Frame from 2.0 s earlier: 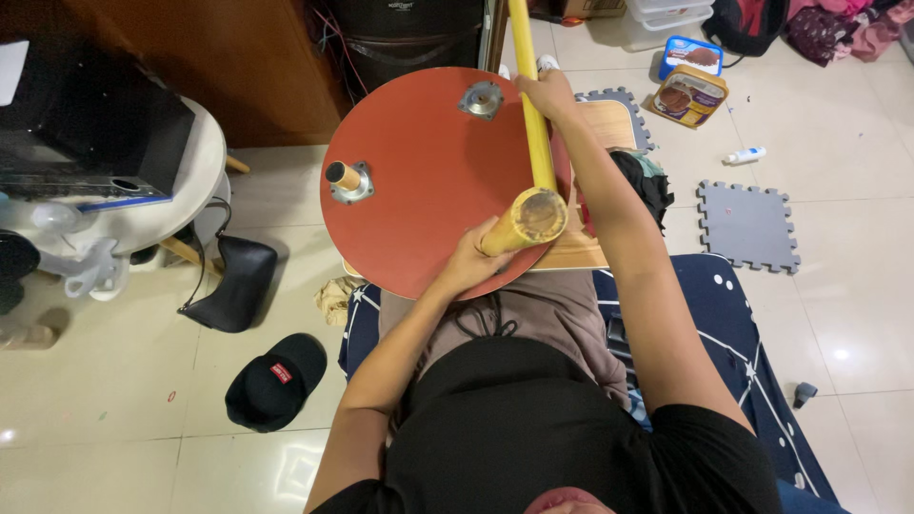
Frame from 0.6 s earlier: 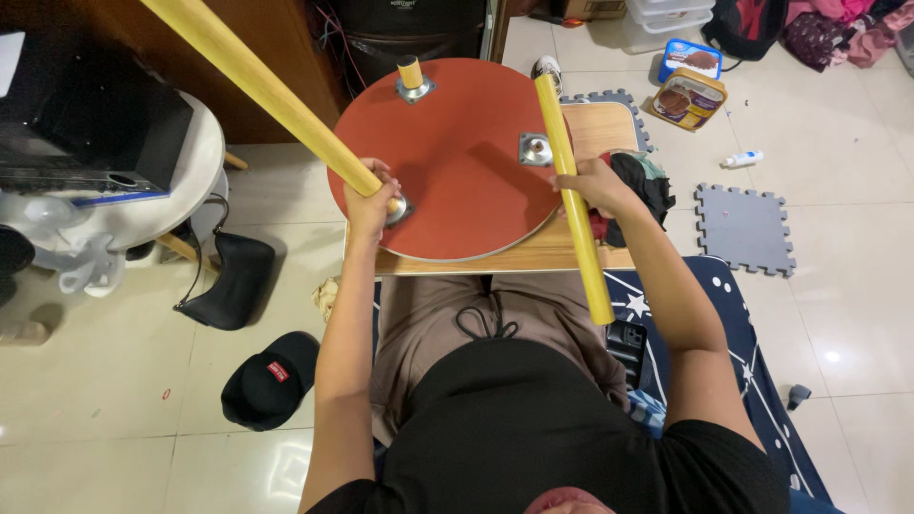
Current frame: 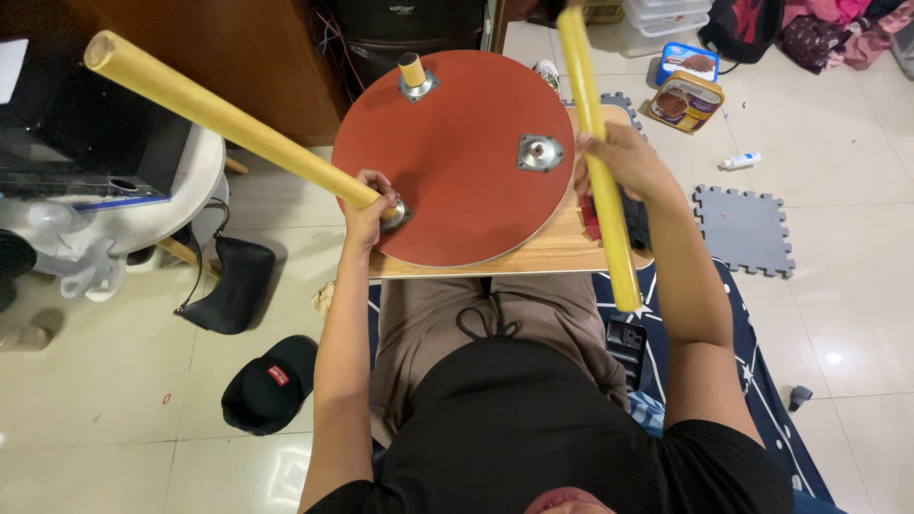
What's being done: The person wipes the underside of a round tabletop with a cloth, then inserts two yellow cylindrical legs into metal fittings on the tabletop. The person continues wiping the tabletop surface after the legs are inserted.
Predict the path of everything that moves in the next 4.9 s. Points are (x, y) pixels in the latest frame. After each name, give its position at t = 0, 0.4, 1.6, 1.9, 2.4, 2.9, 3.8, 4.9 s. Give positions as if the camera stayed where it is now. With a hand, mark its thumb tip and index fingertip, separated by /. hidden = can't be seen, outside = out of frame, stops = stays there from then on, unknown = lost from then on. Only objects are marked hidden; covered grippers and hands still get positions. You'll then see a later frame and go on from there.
yellow table leg: (600, 160) (617, 81) (605, 74) (603, 72) (608, 72) (598, 67) stops
yellow table leg: (240, 128) (223, 125) (252, 97) stops
left hand: (394, 197)/(383, 183) (386, 199)/(376, 183) (539, 185)/(536, 139) (546, 177)/(542, 151) (551, 174)/(547, 145) (537, 175)/(545, 133) (546, 176)/(546, 129) (545, 177)/(542, 126)
right hand: (581, 134)/(581, 147) (642, 42)/(632, 18) (605, 56)/(605, 23) (589, 89)/(601, 29) (583, 73)/(621, 38) (571, 106)/(586, 58) (561, 101)/(589, 73) (557, 103)/(596, 73)

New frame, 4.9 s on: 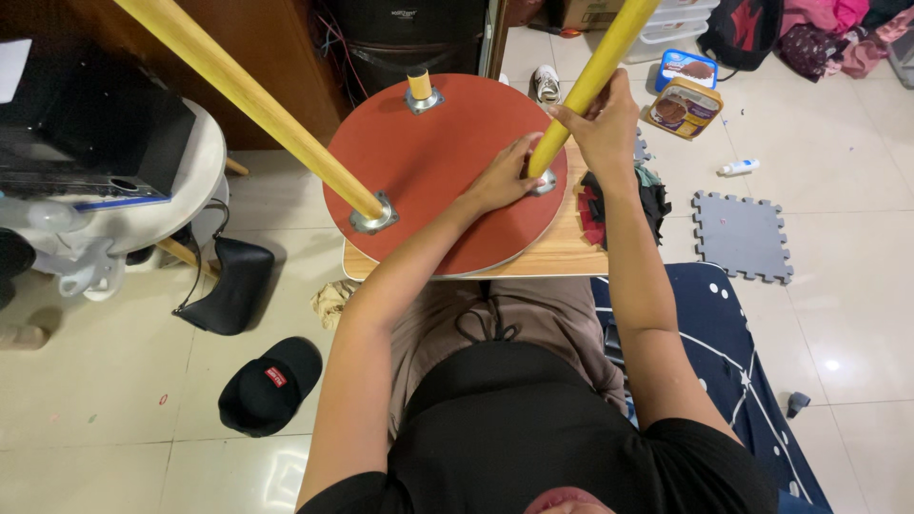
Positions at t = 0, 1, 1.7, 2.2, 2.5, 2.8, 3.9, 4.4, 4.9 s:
left hand: (542, 182)/(539, 132) (533, 180)/(544, 129) (537, 180)/(543, 126) (539, 183)/(539, 131) (535, 182)/(544, 128) (541, 183)/(540, 130) (537, 187)/(543, 147) (539, 184)/(542, 136) (524, 183)/(534, 142)
right hand: (554, 109)/(592, 80) (564, 114)/(586, 48) (565, 116)/(588, 56) (558, 112)/(588, 82) (567, 118)/(586, 56) (568, 116)/(583, 67) (561, 121)/(576, 77) (553, 132)/(566, 94) (553, 134)/(569, 104)

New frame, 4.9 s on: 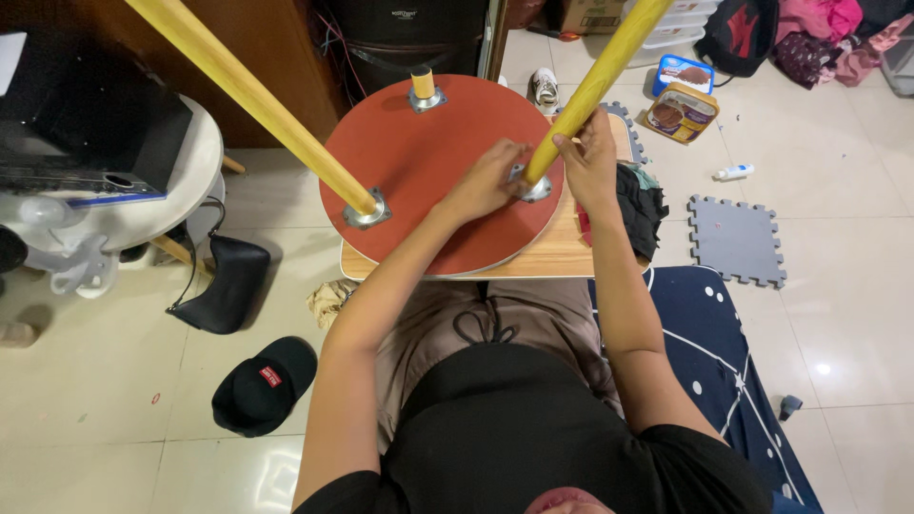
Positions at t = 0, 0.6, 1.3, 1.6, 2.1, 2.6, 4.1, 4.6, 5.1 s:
round red tabletop: (441, 174) (441, 174) (443, 173) (465, 174) (469, 174) (489, 168) stops
yellow table leg: (598, 80) (658, 73) stops
black and red cloth: (633, 208) (614, 203) (617, 210) (581, 211) (483, 210) (521, 165) (538, 182) (477, 227) (542, 208)
left hand: (524, 184)/(534, 144) (347, 189)/(282, 185) (378, 201)/(354, 193) (402, 200)/(376, 194) (353, 202)/(340, 193) (391, 202)/(378, 204) (402, 208)/(384, 183) stops
right hand: (554, 137)/(570, 107) (585, 187)/(613, 156) (610, 194)/(610, 170) (561, 201)/(554, 176) (462, 240)/(445, 214) (502, 183)/(493, 155) (513, 200)/(508, 168) (443, 249)/(451, 203) (513, 222)/(514, 183)

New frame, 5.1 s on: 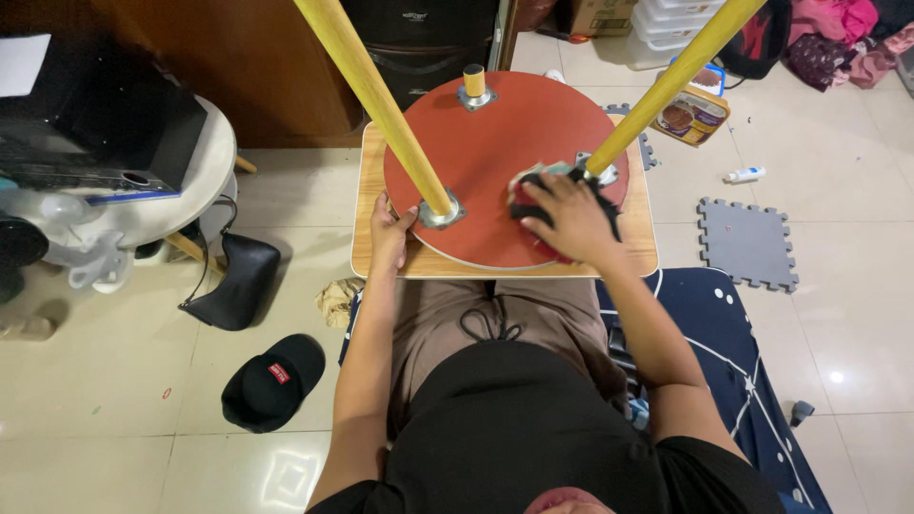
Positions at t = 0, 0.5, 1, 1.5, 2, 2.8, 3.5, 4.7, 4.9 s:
black and red cloth: (561, 210) (538, 211) (511, 176) (546, 125) (533, 124) (424, 142) (463, 132) (547, 114) (563, 128)
right hand: (526, 223)/(528, 184) (505, 232)/(497, 197) (481, 193)/(475, 159) (505, 113)/(530, 90) (488, 117)/(500, 90) (379, 165)/(373, 130) (427, 151)/(419, 123) (506, 99)/(534, 74) (522, 107)/(567, 87)

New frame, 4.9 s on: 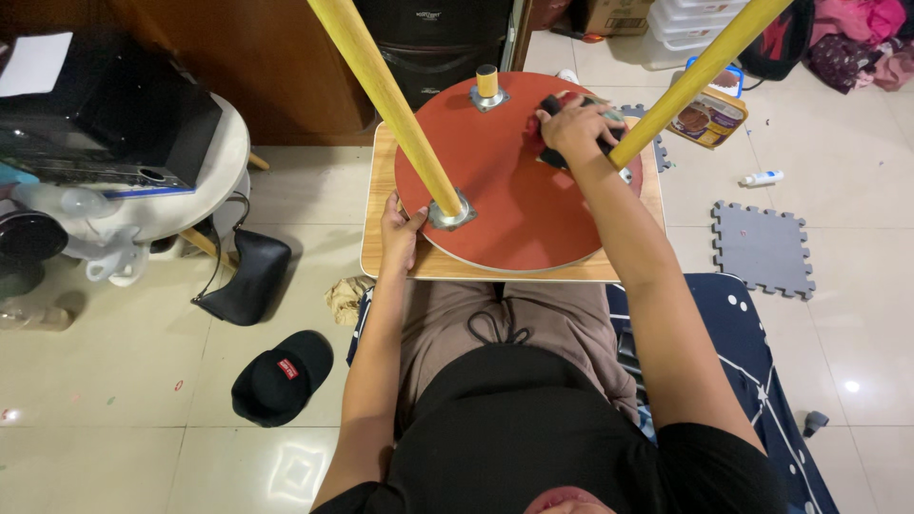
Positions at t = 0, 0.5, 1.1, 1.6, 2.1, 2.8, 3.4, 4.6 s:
black and red cloth: (577, 130) (584, 140) (573, 113) (538, 131) (452, 169) (458, 131) (504, 137) (575, 118)
right hand: (536, 109)/(582, 89) (550, 124)/(601, 103) (532, 96)/(552, 71) (493, 129)/(504, 100) (432, 198)/(408, 179) (413, 145)/(411, 112) (481, 172)/(448, 139) (531, 103)/(560, 78)

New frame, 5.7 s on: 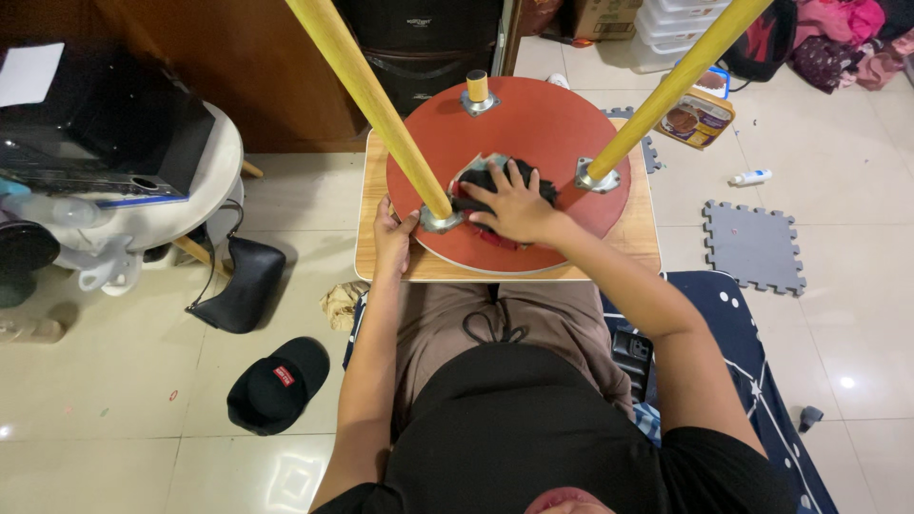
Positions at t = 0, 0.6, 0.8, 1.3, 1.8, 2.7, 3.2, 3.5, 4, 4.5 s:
black and red cloth: (503, 198) (505, 227) (525, 227) (576, 212) (519, 218) (573, 127) (559, 113) (512, 128) (445, 162) (423, 148)
right hand: (472, 221)/(466, 185) (478, 255)/(472, 216) (497, 252)/(494, 211) (548, 227)/(552, 189) (491, 238)/(481, 210) (537, 108)/(568, 88) (516, 102)/(527, 77) (471, 133)/(472, 105) (417, 185)/(396, 169) (390, 177)/(372, 162)

